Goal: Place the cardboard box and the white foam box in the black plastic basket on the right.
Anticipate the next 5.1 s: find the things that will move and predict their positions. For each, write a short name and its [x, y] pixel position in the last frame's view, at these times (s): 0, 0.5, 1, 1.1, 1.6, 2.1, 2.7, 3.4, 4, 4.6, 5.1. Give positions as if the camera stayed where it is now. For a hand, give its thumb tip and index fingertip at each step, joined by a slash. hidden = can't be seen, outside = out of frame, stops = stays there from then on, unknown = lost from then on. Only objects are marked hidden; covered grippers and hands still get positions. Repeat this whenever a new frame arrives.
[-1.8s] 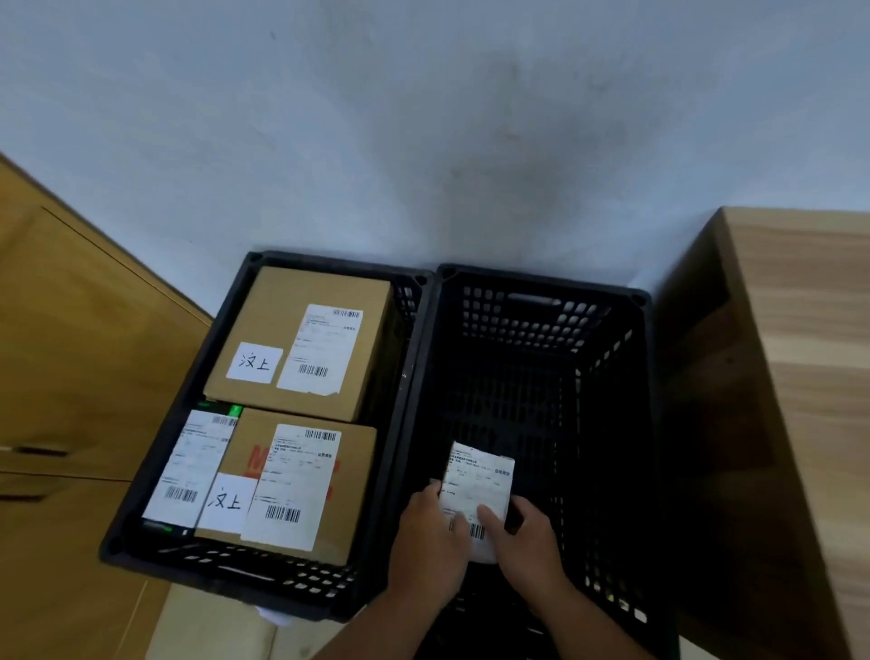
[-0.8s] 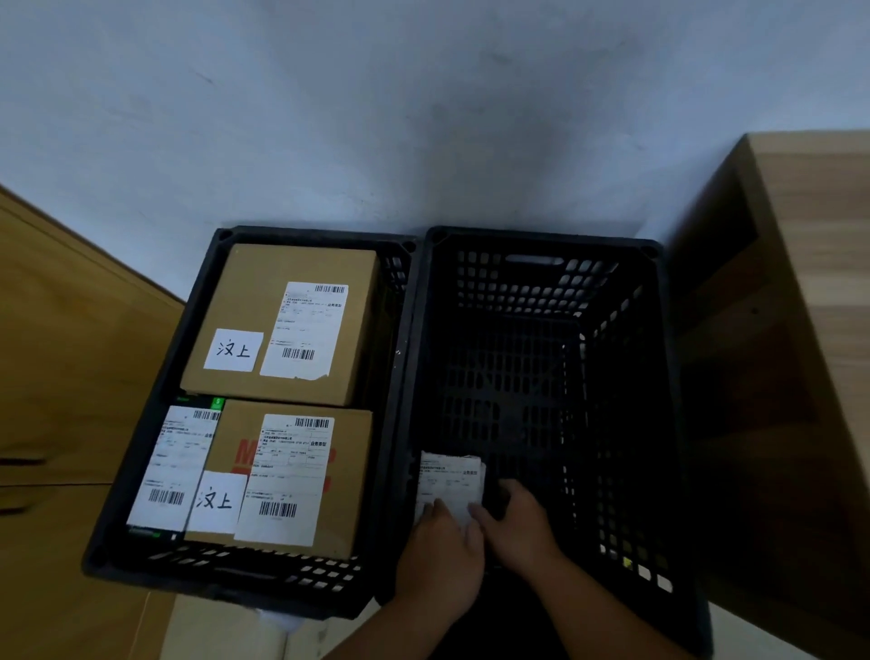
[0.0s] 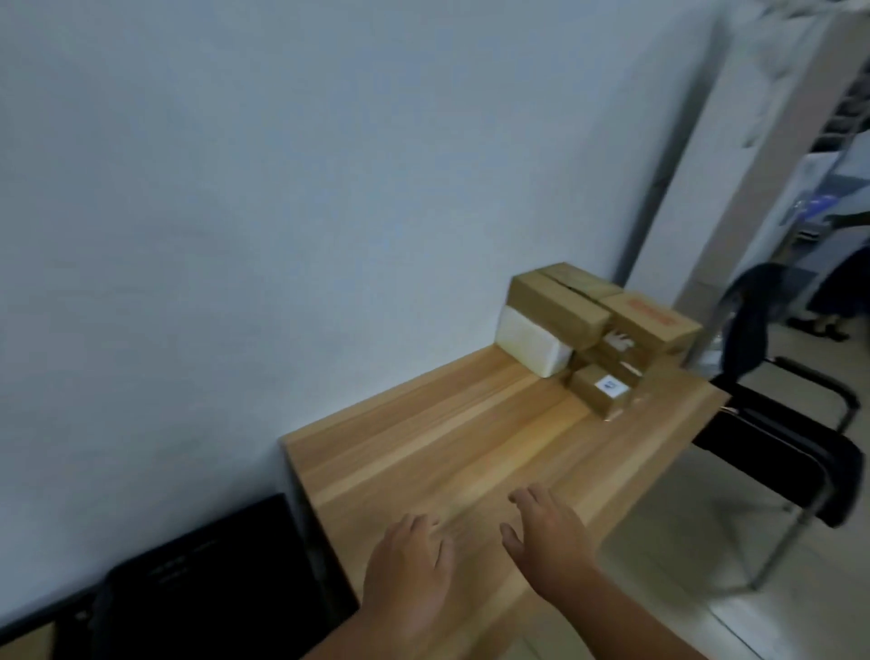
small cardboard box with shipping label and handwritten note: [600, 389] [600, 389] [600, 389] [600, 389] [600, 389] [592, 385] [578, 388] [566, 341] [573, 324] [575, 337] [540, 404]
left hand: [460, 527]/[452, 506] [657, 464]/[638, 447] [627, 392]/[611, 384] [625, 384]/[611, 378] [613, 384]/[603, 381] [602, 384]/[599, 386] [582, 385]/[579, 385] [584, 334]/[569, 340] [596, 315]/[564, 327] [576, 338]/[566, 335] [536, 416]/[526, 401]
right hand: [505, 517]/[511, 495] [684, 447]/[685, 434] [663, 390]/[661, 380] [652, 385]/[648, 374] [616, 383]/[609, 373] [610, 388]/[607, 376] [594, 383]/[593, 385] [584, 343]/[579, 338] [591, 316]/[574, 332] [580, 343]/[576, 348] [547, 409]/[541, 405]

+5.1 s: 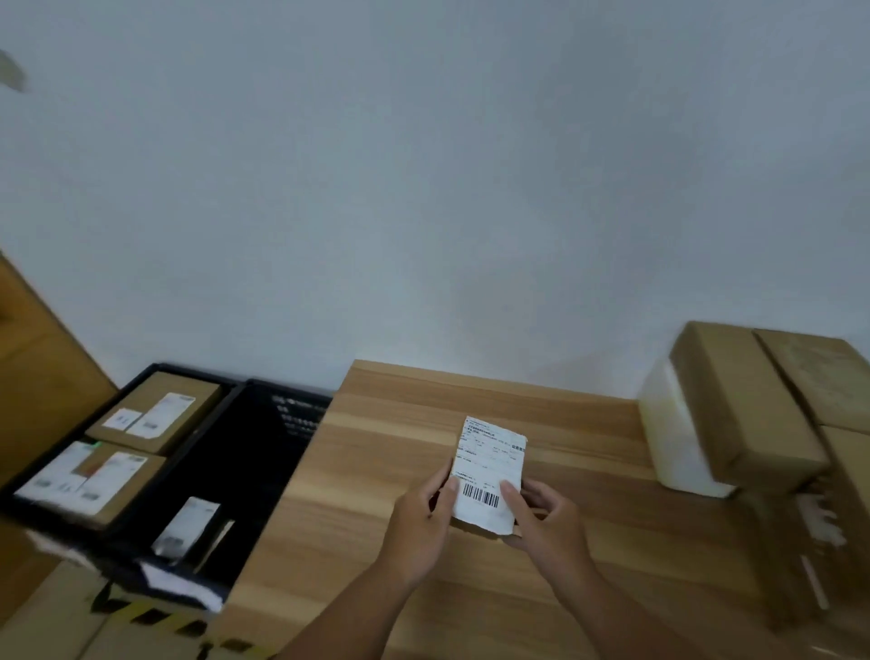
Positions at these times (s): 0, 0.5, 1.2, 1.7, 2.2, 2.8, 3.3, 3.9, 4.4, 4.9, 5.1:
small cardboard box with shipping label and handwritten note: [487, 475] [278, 480] [185, 430] [206, 494] [197, 518] [174, 507] stops
cardboard box with red MAKEUP print: [846, 497] [846, 497] [846, 497] [846, 497] [846, 497] [846, 497] [846, 497] [846, 497] [846, 497] outside outside
left hand: [456, 480]/[467, 456] [200, 486]/[221, 462] [109, 415]/[128, 407] [152, 467]/[166, 456] [164, 505]/[161, 481] [146, 498]/[156, 474] [174, 477]/[207, 453] outside [800, 652]/[786, 606] outside/[863, 509] outside/[859, 496]
right hand: [501, 491]/[506, 482] [255, 488]/[256, 479] [157, 420]/[164, 416] [184, 482]/[204, 481] [182, 523]/[196, 516] [185, 507]/[208, 509] [204, 495]/[244, 480] outside outside outside outside

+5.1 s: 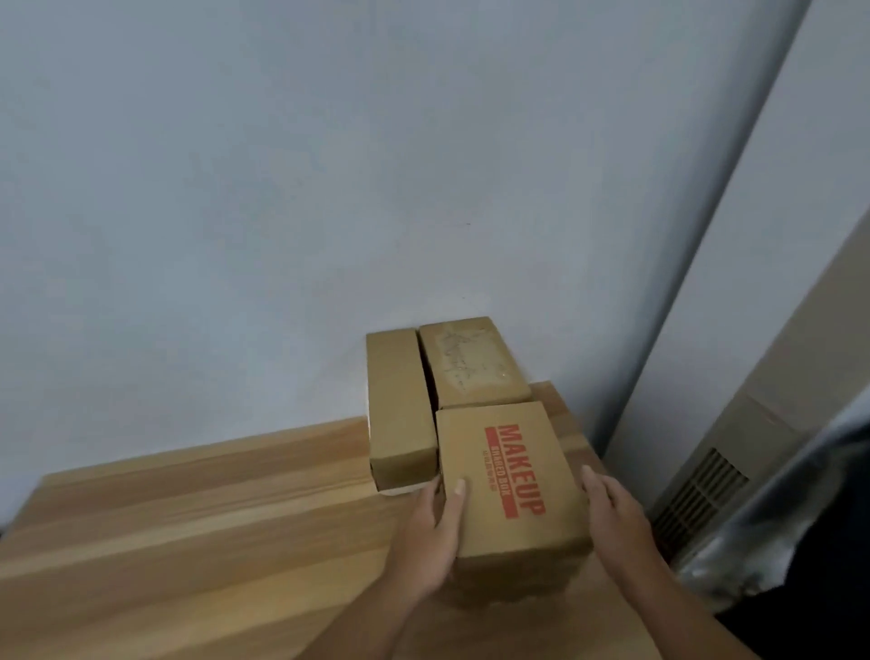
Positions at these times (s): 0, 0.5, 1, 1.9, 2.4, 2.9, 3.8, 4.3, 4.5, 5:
cardboard box with red MAKEUP print: [511, 483] [531, 508] [558, 488] [571, 482] [560, 467] [486, 494] outside outside outside outside
left hand: [460, 476]/[449, 472] [500, 521]/[495, 517] [494, 516]/[497, 503] [482, 498]/[523, 503] [465, 494]/[457, 451] [414, 512]/[399, 484] outside outside outside outside
right hand: [587, 469]/[573, 480] [596, 487]/[550, 507] [648, 472]/[603, 472] [633, 505]/[602, 481] [632, 486]/[612, 447] [543, 494]/[540, 461] outside outside outside outside

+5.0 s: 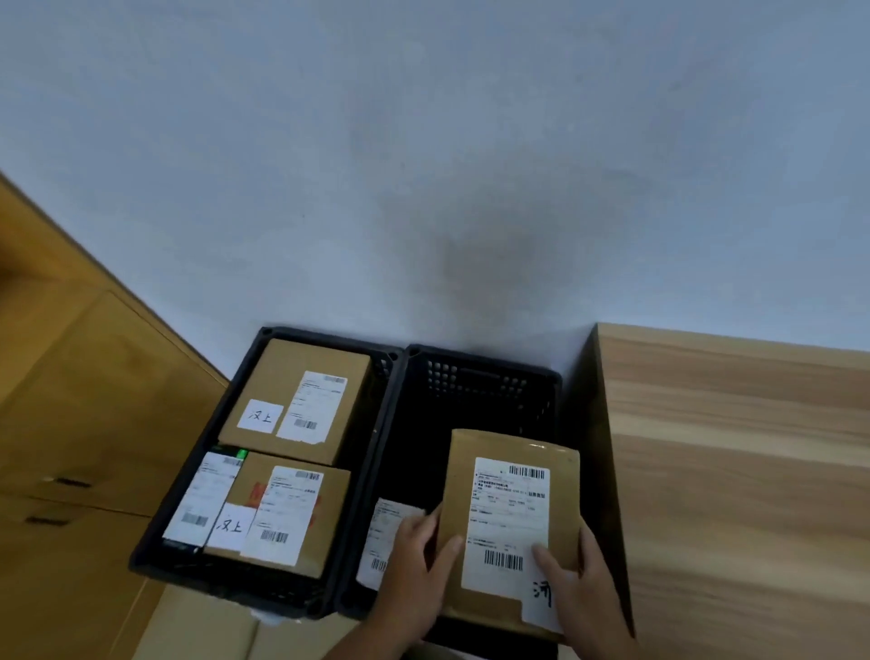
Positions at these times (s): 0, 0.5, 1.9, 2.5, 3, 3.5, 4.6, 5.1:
cardboard box with red MAKEUP print: [510, 531] [486, 556] [474, 538] stops
left hand: [457, 531]/[448, 502] [464, 562]/[425, 519] unknown
right hand: [529, 545]/[564, 512] [482, 564]/[534, 542] unknown

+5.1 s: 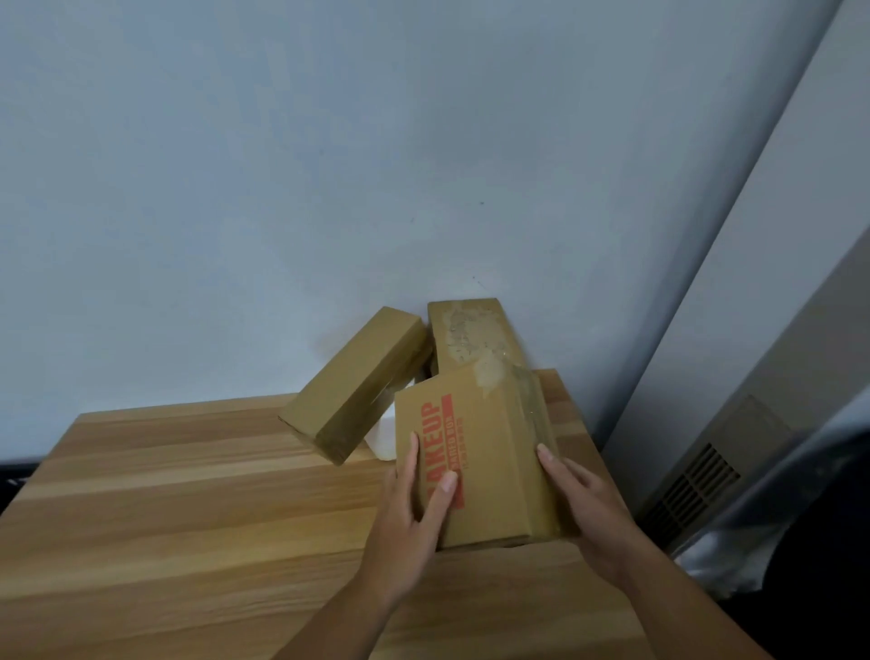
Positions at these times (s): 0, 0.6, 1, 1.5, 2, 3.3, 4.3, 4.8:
cardboard box with red MAKEUP print: [476, 456] [464, 444] [479, 424] [468, 432] [443, 449] [9, 555] outside outside
left hand: [454, 473]/[411, 427] [454, 444]/[448, 437] [419, 449]/[420, 426] [401, 433]/[400, 412] [375, 457]/[375, 430] outside outside outside
right hand: [539, 453]/[524, 459] [541, 425]/[510, 424] [529, 434]/[540, 417] [505, 447]/[510, 436] [467, 469]/[480, 448] outside outside outside

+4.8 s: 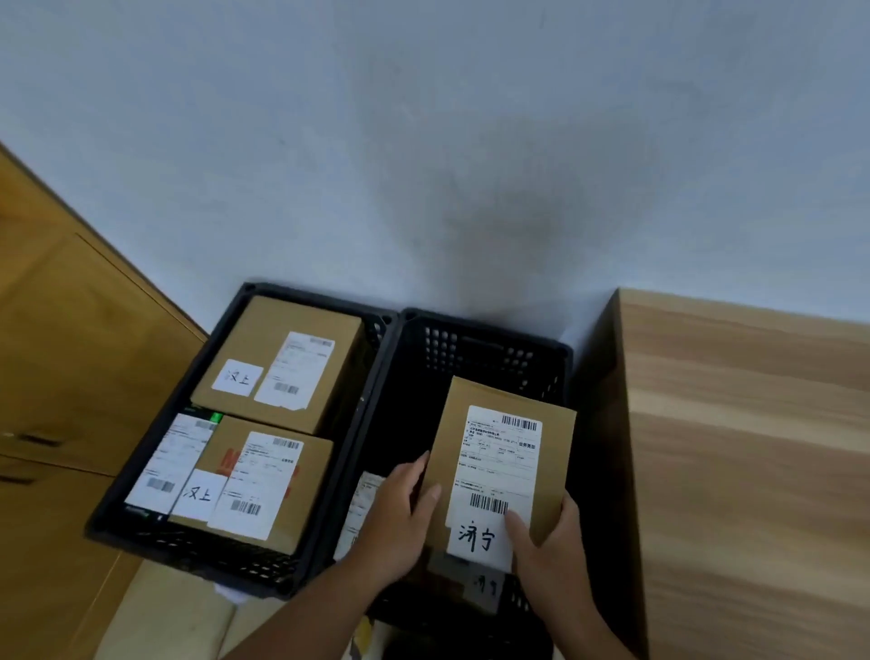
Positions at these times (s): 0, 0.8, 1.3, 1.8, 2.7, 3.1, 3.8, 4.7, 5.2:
cardboard box with red MAKEUP print: [495, 476] [477, 519] [493, 538] hidden hidden hidden hidden hidden outside
left hand: [440, 479]/[433, 443] [454, 540]/[432, 523] [456, 551]/[439, 513] outside outside outside outside unknown
right hand: [508, 513]/[549, 482] [495, 560]/[534, 536] [517, 569]/[559, 541] outside outside outside outside outside outside

